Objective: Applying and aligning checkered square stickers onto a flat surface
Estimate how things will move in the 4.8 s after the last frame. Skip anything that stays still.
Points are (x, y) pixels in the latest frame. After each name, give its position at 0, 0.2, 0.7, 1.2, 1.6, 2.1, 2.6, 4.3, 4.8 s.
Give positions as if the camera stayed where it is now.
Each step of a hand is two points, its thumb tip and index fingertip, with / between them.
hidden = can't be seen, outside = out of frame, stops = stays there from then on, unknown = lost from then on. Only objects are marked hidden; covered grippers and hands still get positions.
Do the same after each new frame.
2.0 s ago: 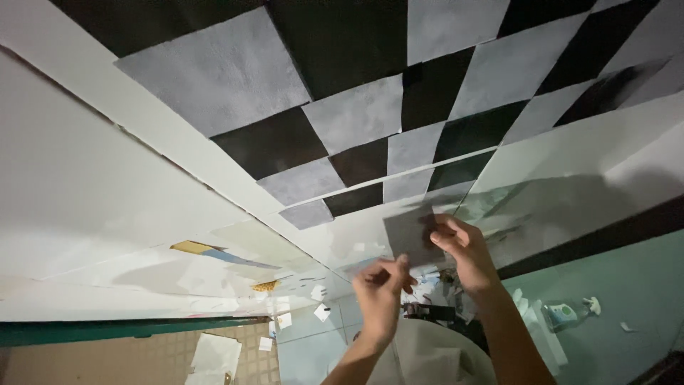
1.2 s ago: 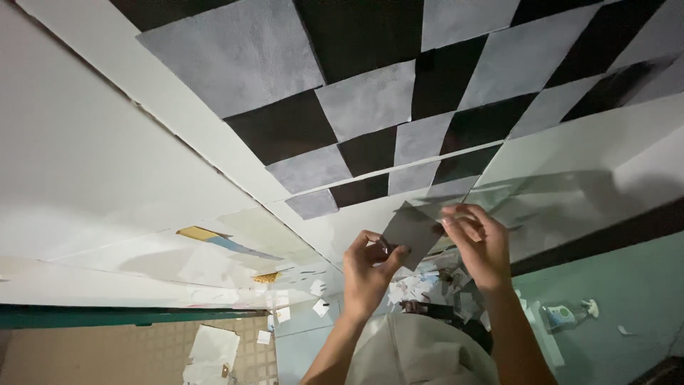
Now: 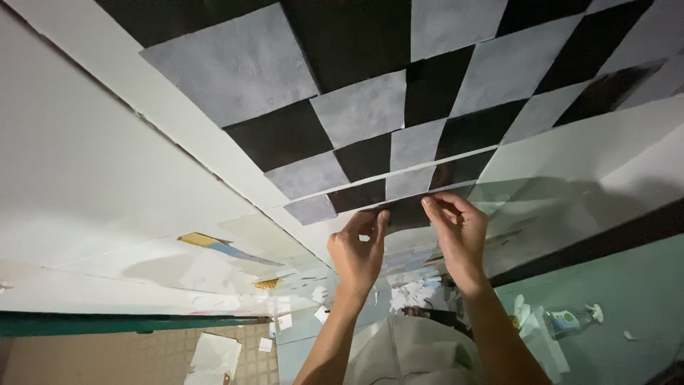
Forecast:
black square sticker: (407, 214) (407, 212) (404, 210) (402, 209) (403, 205) (406, 204) (409, 201) (381, 235) (381, 235)
right hand: (425, 202)/(427, 199) (422, 201)/(426, 198) (423, 200)/(427, 197) (422, 198)/(427, 198) (421, 211)/(426, 211) (419, 218)/(424, 216) (419, 209)/(426, 218) unknown

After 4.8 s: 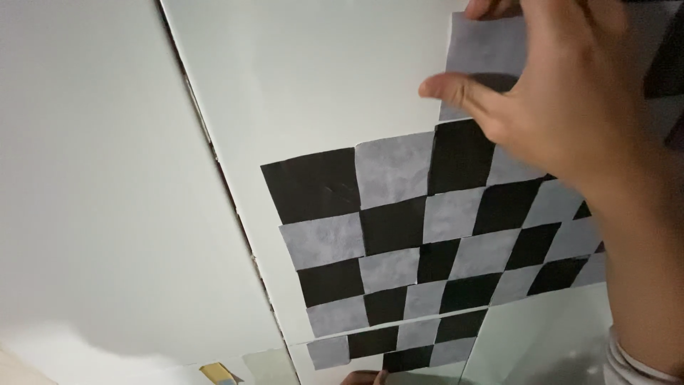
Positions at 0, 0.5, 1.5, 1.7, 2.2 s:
gray square sticker: (481, 60) (469, 71) (483, 72) (480, 76) (473, 73)
right hand: (424, 91)/(484, 15) (458, 24)/(500, 36) (508, 68)/(496, 66) (508, 74)/(496, 76) (517, 34)/(508, 24)

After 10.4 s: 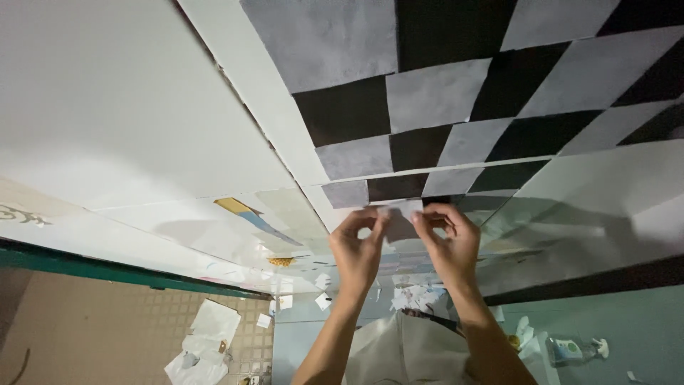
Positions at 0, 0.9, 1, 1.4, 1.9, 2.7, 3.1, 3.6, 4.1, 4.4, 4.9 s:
gray square sticker: (400, 220) (397, 221) (395, 218) (394, 217) (393, 215) (393, 209) stops
left hand: (391, 214)/(384, 214) (380, 211)/(373, 212) (379, 209)/(373, 210) (377, 206)/(372, 209) (376, 204)/(372, 207) (380, 210)/(368, 218) (378, 213)/(365, 225) (379, 212)/(369, 226) (372, 212)/(369, 226) stops
right hand: (414, 215)/(420, 211) (415, 209)/(422, 204) (414, 207)/(420, 203) (414, 205)/(420, 201) (413, 203)/(419, 201) (411, 209)/(426, 218) (408, 215)/(425, 222) (413, 199)/(418, 215) (494, 203)/(466, 223) (502, 204)/(476, 224) (491, 208)/(468, 227)

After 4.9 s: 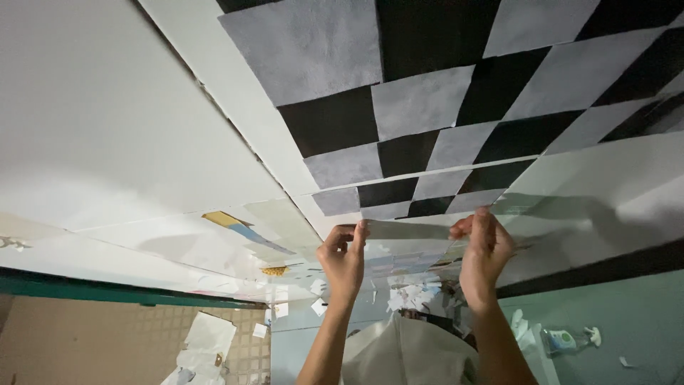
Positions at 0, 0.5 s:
left hand: (363, 221)/(363, 235) (351, 214)/(360, 238)

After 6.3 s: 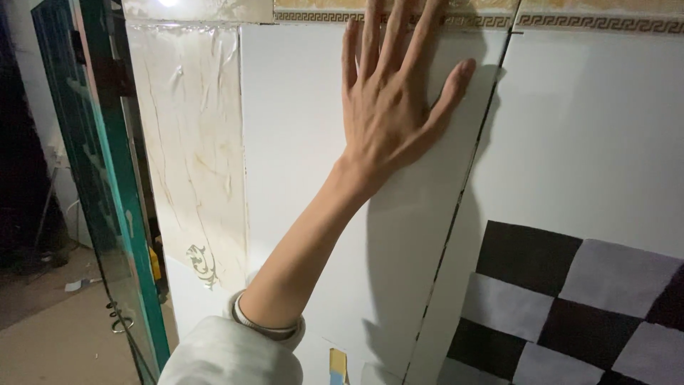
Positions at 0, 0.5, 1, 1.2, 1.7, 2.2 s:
left hand: (466, 66)/outside (470, 63)/outside (479, 293)/(443, 237) outside outside outside

